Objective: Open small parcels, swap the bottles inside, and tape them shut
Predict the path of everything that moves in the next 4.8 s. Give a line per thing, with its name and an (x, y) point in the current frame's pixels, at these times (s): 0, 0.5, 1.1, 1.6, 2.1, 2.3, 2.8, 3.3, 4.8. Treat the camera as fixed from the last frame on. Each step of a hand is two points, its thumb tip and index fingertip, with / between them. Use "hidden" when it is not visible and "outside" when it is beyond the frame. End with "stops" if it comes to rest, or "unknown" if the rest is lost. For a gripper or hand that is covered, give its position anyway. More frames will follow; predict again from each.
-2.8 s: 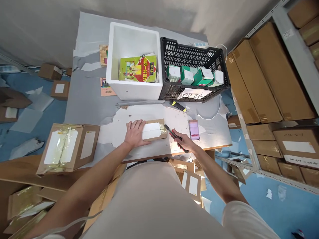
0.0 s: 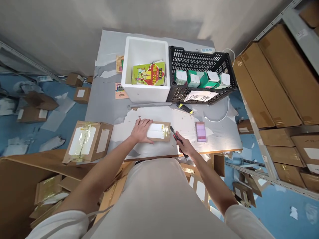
red and black utility knife: (178, 141) (179, 145) (177, 146) (190, 139) (180, 143) stops
left hand: (153, 141)/(154, 121) (154, 139)/(152, 120) (154, 139)/(151, 120) (156, 143)/(151, 125) (153, 149)/(152, 136) (154, 150)/(153, 136) (147, 145)/(144, 127) (138, 140)/(139, 121) (142, 144)/(137, 126)
right hand: (177, 142)/(176, 132) (176, 144)/(173, 133) (176, 148)/(173, 136) (189, 142)/(191, 133) (163, 131)/(162, 120) (155, 130)/(150, 122) (163, 119)/(159, 114) (160, 148)/(159, 145) (149, 132)/(147, 130)

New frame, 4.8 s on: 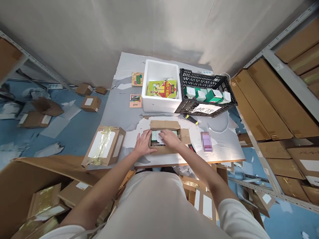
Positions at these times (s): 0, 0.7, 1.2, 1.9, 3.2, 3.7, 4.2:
small cardboard parcel with white label: (165, 137) (166, 136) (165, 135) (167, 125) (169, 127) stops
green and white bottle box: (159, 137) (167, 136) (166, 134) (177, 146) (171, 151) stops
crumpled white packing paper: (161, 138) hidden hidden (173, 126) stops
left hand: (157, 149)/(153, 132) (156, 149)/(153, 136) (157, 148)/(153, 139) (158, 136)/(153, 124) (171, 159)/(165, 141) (172, 155)/(167, 140) (165, 151)/(167, 140)
right hand: (163, 139)/(161, 136) (157, 143)/(152, 135) (167, 140)/(167, 131) (180, 156)/(182, 146) (177, 138)/(173, 133) (176, 151)/(172, 144) (174, 159)/(167, 147)

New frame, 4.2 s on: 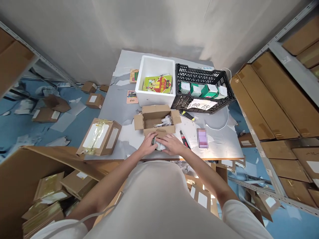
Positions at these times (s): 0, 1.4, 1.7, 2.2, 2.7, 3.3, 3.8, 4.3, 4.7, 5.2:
green and white bottle box: (160, 144) (159, 146) (160, 148) (159, 158) (159, 158) (159, 158) (159, 158) (159, 158) (159, 158) (157, 155)
pale green bottle: hidden (161, 142) (171, 126) (163, 119) (166, 118) (165, 117) (167, 119) (168, 119) (169, 122) (172, 141)
left hand: (155, 145)/(158, 134) (157, 151)/(158, 138) (158, 152)/(156, 133) (166, 137)/(163, 123) (158, 135)/(155, 127) (159, 132)/(156, 124) (152, 130)/(162, 129) (152, 133)/(163, 132) (152, 135)/(164, 135) (159, 159)/(162, 143)
right hand: (162, 152)/(156, 140) (169, 145)/(158, 136) (190, 129)/(188, 114) (174, 120)/(174, 112) (178, 104)/(179, 97) (178, 105)/(182, 96) (177, 104)/(179, 101) (184, 106)/(180, 100) (180, 112)/(182, 103) (185, 138)/(190, 128)

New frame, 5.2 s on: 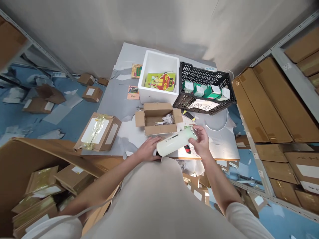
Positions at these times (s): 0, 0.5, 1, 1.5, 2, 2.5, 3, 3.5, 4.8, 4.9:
green and white bottle box: (159, 153) (163, 152) (161, 151) (163, 151) (158, 141) (152, 142) (145, 143) (145, 141) (185, 121) (210, 86)
pale green bottle: (176, 141) (173, 141) (177, 139) (175, 143) (169, 146) (152, 144) (144, 144) hidden hidden hidden
left hand: (159, 158)/(164, 142) (163, 144)/(163, 134) (161, 144)/(156, 132) (161, 146)/(157, 140) (155, 140)/(151, 137) (145, 139)/(143, 136) (138, 143)/(138, 138) (145, 150)/(140, 136) (148, 133)/(150, 130) (148, 132)/(150, 130)
right hand: (190, 139)/(194, 128) (189, 142)/(197, 136) (189, 140)/(198, 136) (186, 143)/(194, 135) (174, 152)/(180, 137) (153, 153)/(147, 141) (149, 152)/(150, 141) (151, 131)/(148, 127) (190, 128)/(196, 121) (216, 91)/(223, 85)

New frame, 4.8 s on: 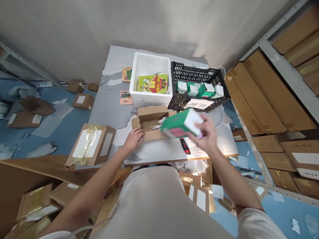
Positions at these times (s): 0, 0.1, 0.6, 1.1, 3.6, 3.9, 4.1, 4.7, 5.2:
small cardboard parcel with white label: (153, 123) (155, 122) (155, 123) (155, 124) (216, 192) (215, 190) (214, 190) (211, 201) (224, 226)
green and white bottle box: (181, 125) (204, 85) (182, 82) stops
left hand: (144, 138)/(147, 135) (144, 138)/(147, 135) (144, 138)/(146, 135) (133, 142)/(129, 134) (206, 187)/(204, 177) unknown
right hand: (187, 132)/(193, 124) (210, 90)/(216, 83) (178, 81)/(181, 81) (190, 106)/(192, 99) (230, 203)/(230, 198) (228, 201)/(230, 194) (216, 204)/(228, 193) (217, 197)/(217, 187) (236, 230)/(236, 232)

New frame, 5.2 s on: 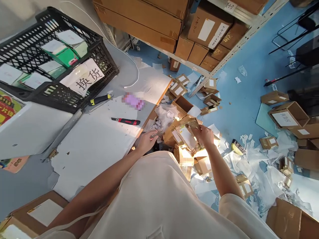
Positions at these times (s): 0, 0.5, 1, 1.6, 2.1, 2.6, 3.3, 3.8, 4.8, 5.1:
cardboard parcel with yellow tape: (32, 218) (32, 218) (32, 218) (32, 208) (95, 148) (95, 146) (100, 148) (94, 149) (97, 148) (96, 152)
left hand: (158, 137)/(159, 132) (116, 152)/(115, 150) outside outside (75, 169)/(69, 166) (87, 169)/(85, 166) (88, 178)/(86, 171) (84, 177)/(86, 172) (88, 175)/(85, 170) (74, 178)/(83, 173)

